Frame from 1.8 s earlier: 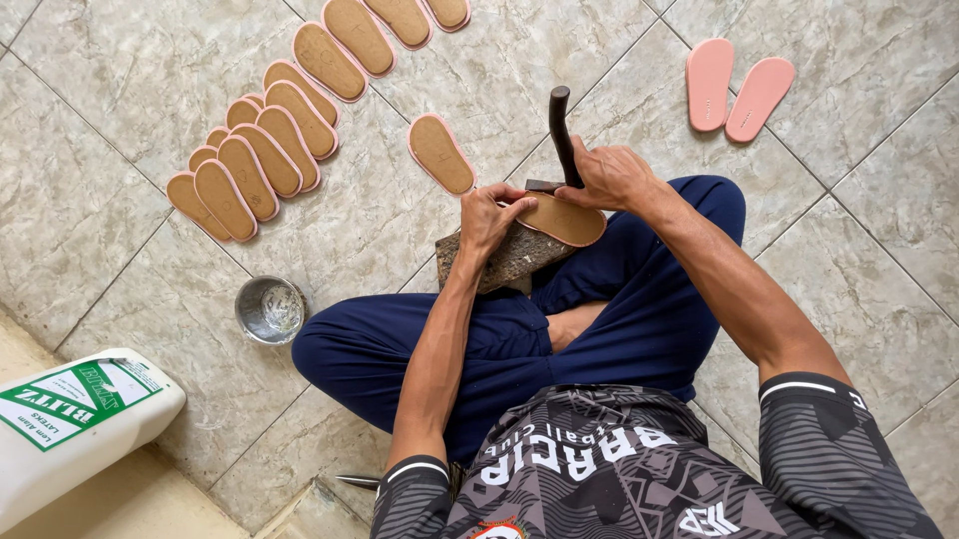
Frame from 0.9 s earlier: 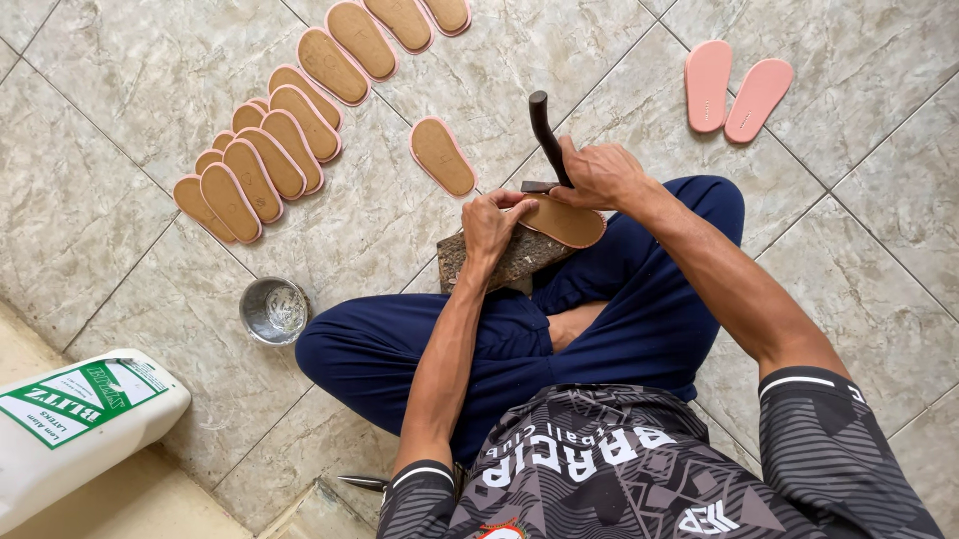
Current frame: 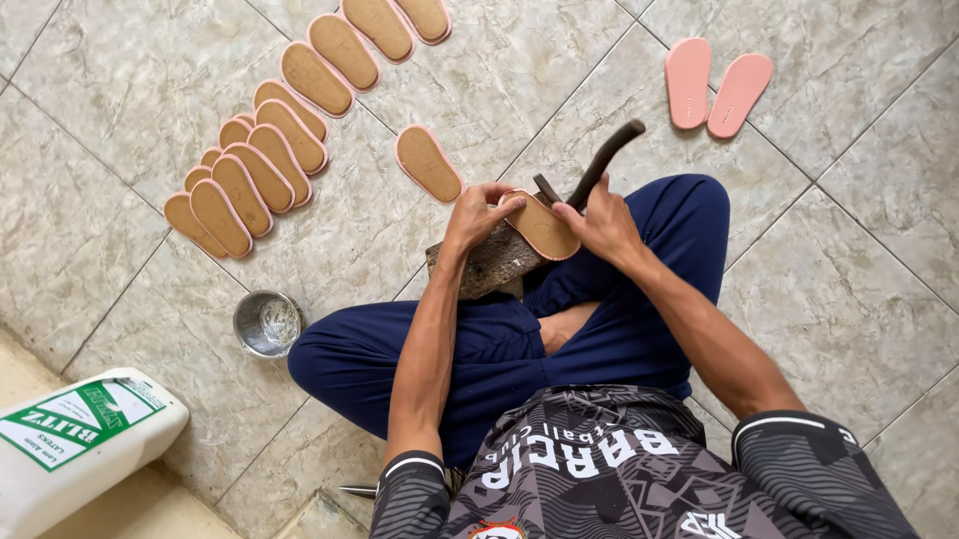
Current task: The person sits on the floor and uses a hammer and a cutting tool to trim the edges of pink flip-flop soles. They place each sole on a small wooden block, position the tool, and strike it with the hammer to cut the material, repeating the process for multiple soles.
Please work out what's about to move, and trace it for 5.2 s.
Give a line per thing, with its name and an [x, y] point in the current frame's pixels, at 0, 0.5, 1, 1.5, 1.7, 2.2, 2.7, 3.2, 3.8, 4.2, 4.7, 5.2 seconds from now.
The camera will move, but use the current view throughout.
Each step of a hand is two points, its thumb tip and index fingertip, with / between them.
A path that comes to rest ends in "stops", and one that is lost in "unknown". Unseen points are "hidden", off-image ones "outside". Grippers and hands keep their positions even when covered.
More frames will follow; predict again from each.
dark-handled cobbler's hammer: [593, 171] [551, 144] [546, 142] [548, 149] [546, 153] [540, 149] [589, 182] [553, 151] [548, 146] [552, 148] [546, 148] [539, 152]
right hand: [554, 206]/[589, 180] [541, 189]/[566, 155] [545, 189]/[567, 150] [550, 192]/[567, 153] [550, 191]/[567, 156] [543, 189]/[561, 151] [551, 220]/[583, 193] [543, 195]/[570, 154] stops

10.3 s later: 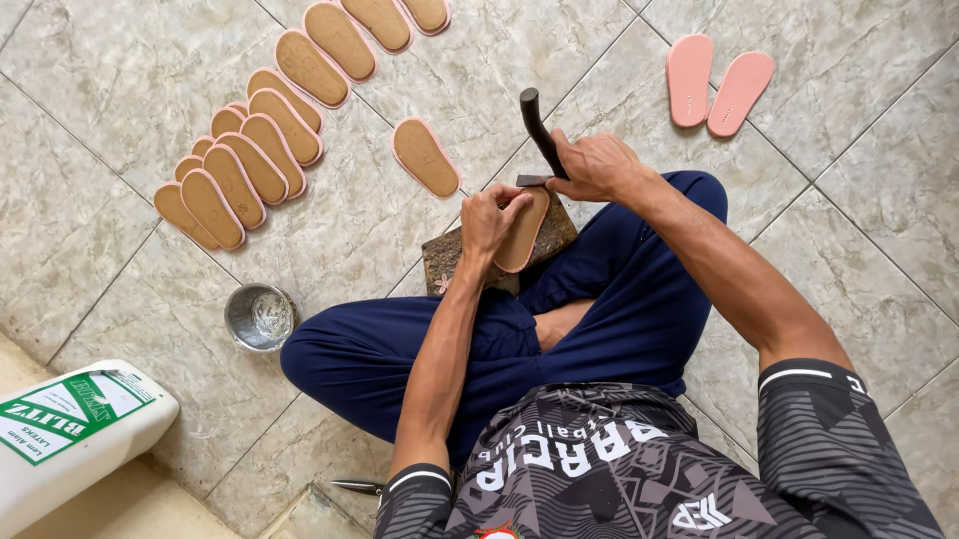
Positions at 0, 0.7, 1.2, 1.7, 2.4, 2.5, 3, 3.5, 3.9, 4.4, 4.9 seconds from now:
dark-handled cobbler's hammer: [545, 144] [576, 128] [552, 134] [557, 132] [567, 122] [556, 128] [539, 152] [537, 142] [534, 135] [645, 146] [653, 201]
pink and tan flip-flop sole: [521, 229] [519, 220] [519, 222] [520, 221] [521, 220] [522, 219] [522, 222] [526, 215] [527, 211] [531, 208] [546, 242]
left hand: [529, 194]/[518, 190] [527, 195]/[519, 184] [525, 191]/[517, 184] [528, 194]/[521, 182] [525, 203]/[513, 187] [526, 200]/[515, 187] [525, 199]/[514, 188] [527, 200]/[514, 187] [528, 200]/[503, 199] [527, 213]/[514, 202] [537, 258]/[528, 250]
right hand: [551, 185]/[568, 145] [563, 175]/[591, 137] [555, 179]/[572, 141] [558, 173]/[577, 138] [564, 165]/[584, 129] [556, 171]/[575, 133] [553, 184]/[558, 146] [550, 178]/[561, 137] [547, 174]/[562, 141] [586, 177]/[604, 170] [587, 234]/[617, 211]

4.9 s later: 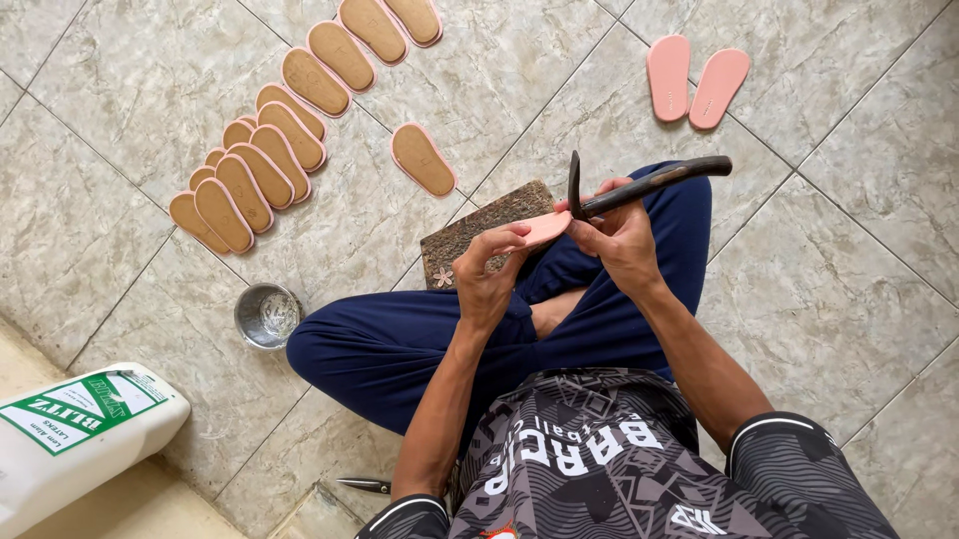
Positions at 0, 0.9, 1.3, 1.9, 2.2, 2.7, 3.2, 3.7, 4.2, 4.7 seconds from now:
dark-handled cobbler's hammer: [637, 187] [606, 193] [574, 192] [591, 190] [557, 194] [548, 184] [551, 184] [561, 174] [624, 213] [599, 195]
pink and tan flip-flop sole: [536, 231] [514, 220] [523, 236] [524, 234] [518, 226] [514, 221] [514, 219] [501, 223] [490, 247] [519, 215]
left hand: [528, 246]/[519, 237] [523, 231]/[501, 208] [525, 226]/[503, 205] [540, 236]/[503, 205] [533, 236]/[504, 204] [528, 239]/[507, 207] [522, 243]/[512, 206] [512, 244]/[478, 209] [481, 234]/[478, 220] [523, 204]/[488, 182]
right hand: [575, 222]/[603, 199] [574, 223]/[591, 211] [554, 228]/[573, 208] [562, 221]/[583, 207] [551, 224]/[566, 205] [554, 216]/[560, 203] [551, 202]/[561, 185] [554, 207]/[563, 200] [567, 237]/[570, 225] [570, 222]/[578, 207]

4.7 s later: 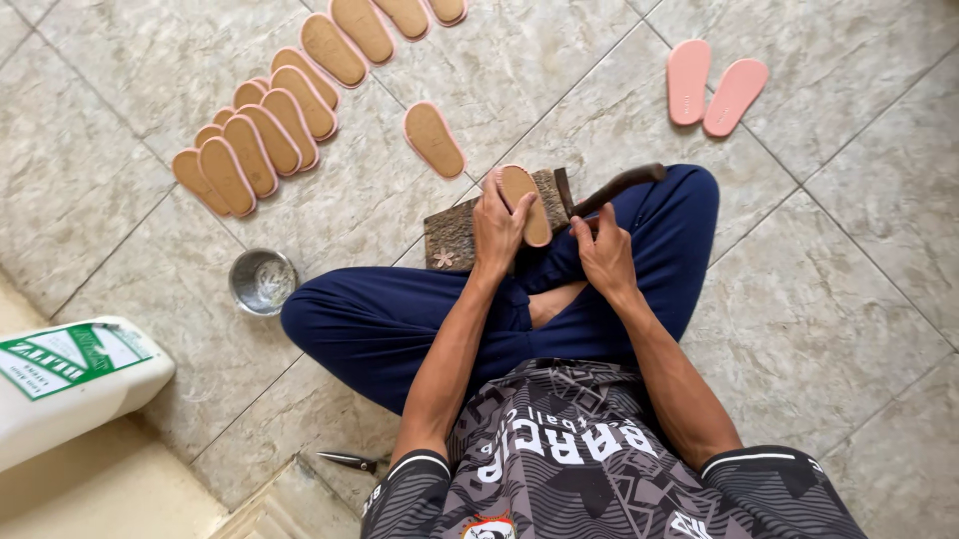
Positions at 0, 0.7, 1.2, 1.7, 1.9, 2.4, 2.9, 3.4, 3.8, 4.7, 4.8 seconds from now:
dark-handled cobbler's hammer: [607, 192] [563, 175] [564, 175] [562, 181] [553, 177] [565, 166] [549, 170] [535, 179] [534, 176] [647, 188] [643, 192]
pink and tan flip-flop sole: [524, 205] [521, 210] [524, 220] [524, 220] [523, 219] [522, 214] [521, 212] [519, 210] [512, 217] [532, 233] [530, 240]
left hand: [530, 194]/[497, 169] [533, 215]/[518, 183] [531, 228]/[527, 194] [528, 225]/[529, 193] [526, 225]/[529, 193] [527, 237]/[529, 196] [523, 241]/[530, 199] [520, 241]/[529, 202] [518, 235]/[504, 207] [513, 247]/[518, 236] [524, 254]/[522, 237]
right hand: [576, 215]/[584, 202] [554, 209]/[565, 198] [558, 206]/[570, 198] [556, 204]/[570, 188] [554, 203]/[564, 186] [557, 191]/[569, 187] [552, 192]/[560, 173] [549, 202]/[553, 192] [545, 204]/[548, 183] [572, 214]/[579, 203] [558, 228]/[576, 202]

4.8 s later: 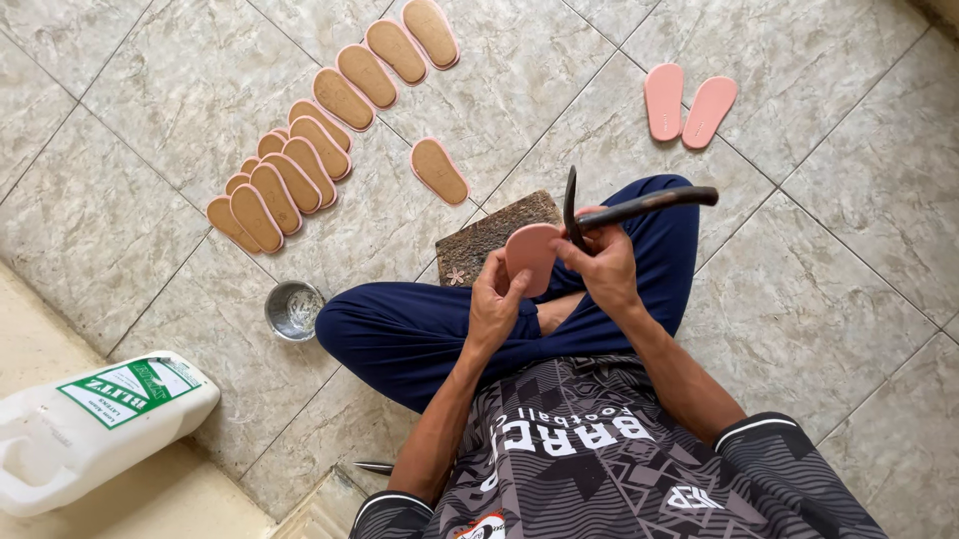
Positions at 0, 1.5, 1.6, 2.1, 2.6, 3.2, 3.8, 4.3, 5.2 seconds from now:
dark-handled cobbler's hammer: [629, 208] [641, 214] [643, 219] [677, 248] [743, 319] [730, 115] [709, 123] [624, 111] [619, 184]
pink and tan flip-flop sole: [532, 258] [499, 202] [496, 208] [550, 201] [711, 92] [715, 87] [684, 94] [594, 86] [548, 86]
pink flip-flop sole: [664, 102] [664, 102] [664, 102] [664, 102] [664, 102] [664, 102] [657, 80] [570, 77] [521, 96]
pink flip-flop sole: [709, 112] [709, 112] [709, 112] [709, 112] [709, 112] [709, 112] [714, 87] [617, 81] [576, 90]
left hand: [528, 271]/[525, 255] [519, 228]/[512, 206] [517, 232]/[516, 214] [564, 229]/[557, 207] [634, 174]/[615, 144] [450, 225]/[449, 217] [669, 107]/[622, 107] [587, 109]/[569, 107] [455, 167]/[391, 134]
right hand: [556, 245]/[571, 221] [556, 241]/[568, 218] [560, 248]/[572, 224] [615, 261]/[613, 267] [694, 301]/[682, 314] [706, 104]/[735, 105] [667, 112]/[695, 116] [589, 114]/[609, 115] [575, 181]/[579, 184]

